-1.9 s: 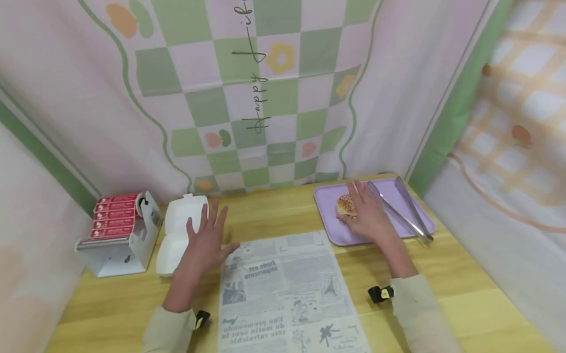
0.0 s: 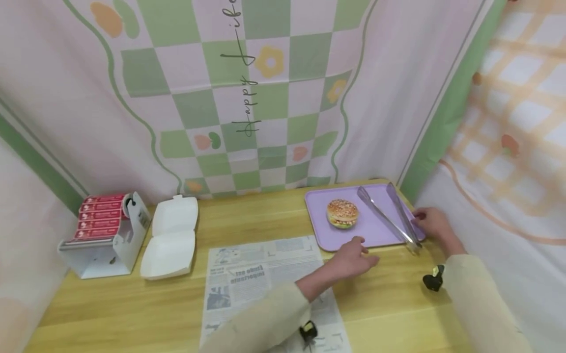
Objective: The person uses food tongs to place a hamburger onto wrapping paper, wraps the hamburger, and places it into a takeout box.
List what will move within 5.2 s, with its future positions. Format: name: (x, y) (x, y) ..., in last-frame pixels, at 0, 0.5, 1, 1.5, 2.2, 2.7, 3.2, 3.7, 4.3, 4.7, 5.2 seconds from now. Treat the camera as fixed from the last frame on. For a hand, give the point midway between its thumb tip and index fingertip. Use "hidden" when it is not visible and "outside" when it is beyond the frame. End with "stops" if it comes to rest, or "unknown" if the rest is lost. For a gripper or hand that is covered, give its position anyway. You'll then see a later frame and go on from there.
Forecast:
metal food tongs: (394, 217) (394, 217) (391, 215) (389, 214) (385, 207) (383, 207) (398, 208) (380, 214) (343, 211) (332, 210) (330, 211)

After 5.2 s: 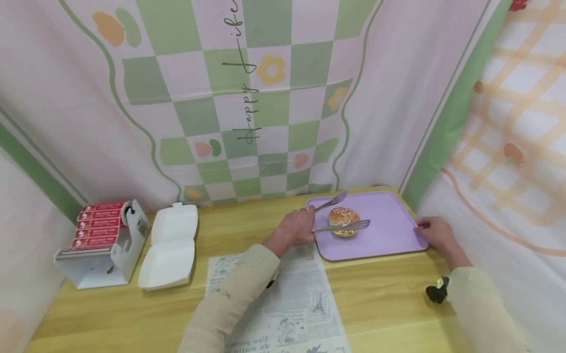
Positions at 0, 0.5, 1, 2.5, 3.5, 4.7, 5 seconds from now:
metal food tongs: (331, 218) (328, 222) (325, 224) (279, 236) (245, 296) (242, 297) (241, 288)
sesame bun hamburger: (344, 222) (344, 222) (343, 222) (301, 229) (271, 290) (262, 289) (262, 280)
left hand: (323, 224) (319, 228) (325, 231) (278, 245) (246, 301) (240, 306) (240, 297)

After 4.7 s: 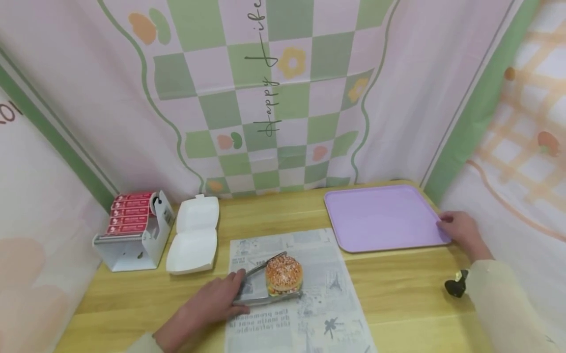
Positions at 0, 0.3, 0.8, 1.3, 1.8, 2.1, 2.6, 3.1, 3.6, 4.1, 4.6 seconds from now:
metal food tongs: (262, 285) (261, 276) (257, 269) (256, 267) (253, 262) (253, 251) (268, 240) (311, 217) (346, 211) (352, 213) (356, 214)
sesame bun hamburger: (284, 275) (283, 267) (280, 259) stops
newsprint wrapping paper: (293, 296) (293, 289) (290, 280) stops
left hand: (260, 293) (260, 285) (258, 278) (251, 274) (247, 266) (253, 259) (270, 246) (311, 223) (350, 223) unknown

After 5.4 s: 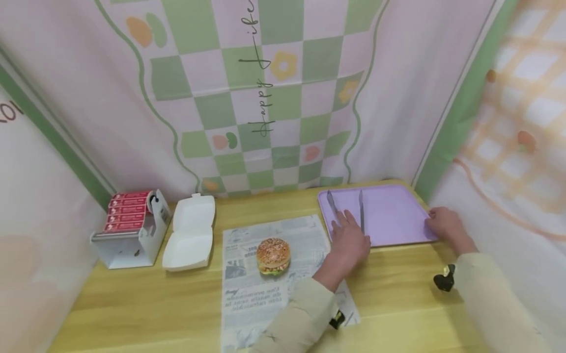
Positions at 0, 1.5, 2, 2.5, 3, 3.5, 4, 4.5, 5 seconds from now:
left hand: (367, 223) (252, 275) (253, 274) (251, 270) (243, 250) (242, 251) (248, 252) (254, 255) (263, 260)
right hand: (441, 217) (279, 223) (269, 226) (270, 227) (272, 220) (274, 221) (270, 225) (277, 227) (284, 233)

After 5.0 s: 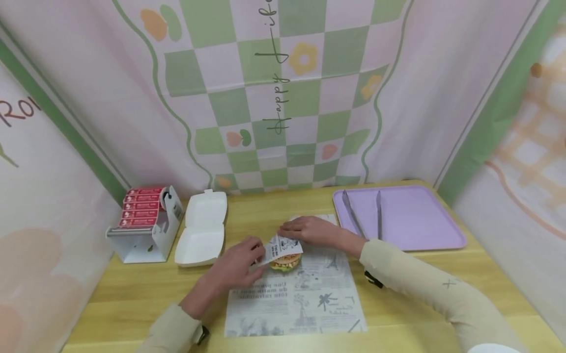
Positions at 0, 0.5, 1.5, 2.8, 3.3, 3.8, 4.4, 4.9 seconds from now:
newsprint wrapping paper: (293, 279) (294, 280) (290, 270) (282, 261) (278, 255) (276, 256) (279, 258) (291, 265)
left hand: (276, 262) (301, 251) (298, 244) (296, 243) (289, 234) (280, 229) (291, 242) (296, 246)
right hand: (297, 234) (300, 232) (344, 294) (312, 239) (295, 227) (288, 225) (298, 230) (308, 244)

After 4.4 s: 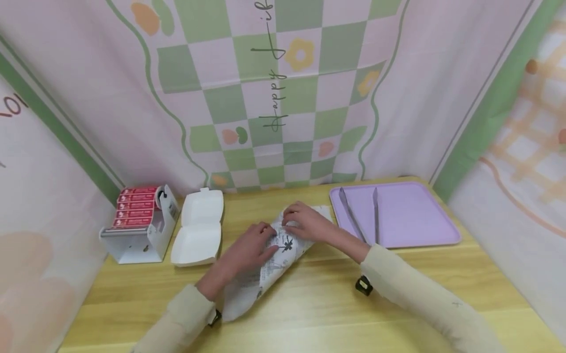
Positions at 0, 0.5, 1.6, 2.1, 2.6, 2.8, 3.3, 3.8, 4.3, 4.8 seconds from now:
newsprint wrapping paper: (277, 257) (289, 264) (299, 265) (300, 265) (301, 266) (301, 265) (302, 261) stops
left hand: (288, 240) (294, 244) (283, 240) (291, 239) (300, 244) (302, 244) (306, 247) (308, 250) stops
right hand: (296, 228) (306, 243) (308, 249) (309, 250) (308, 250) (310, 242) (299, 197) (295, 200) (298, 200) (299, 195)

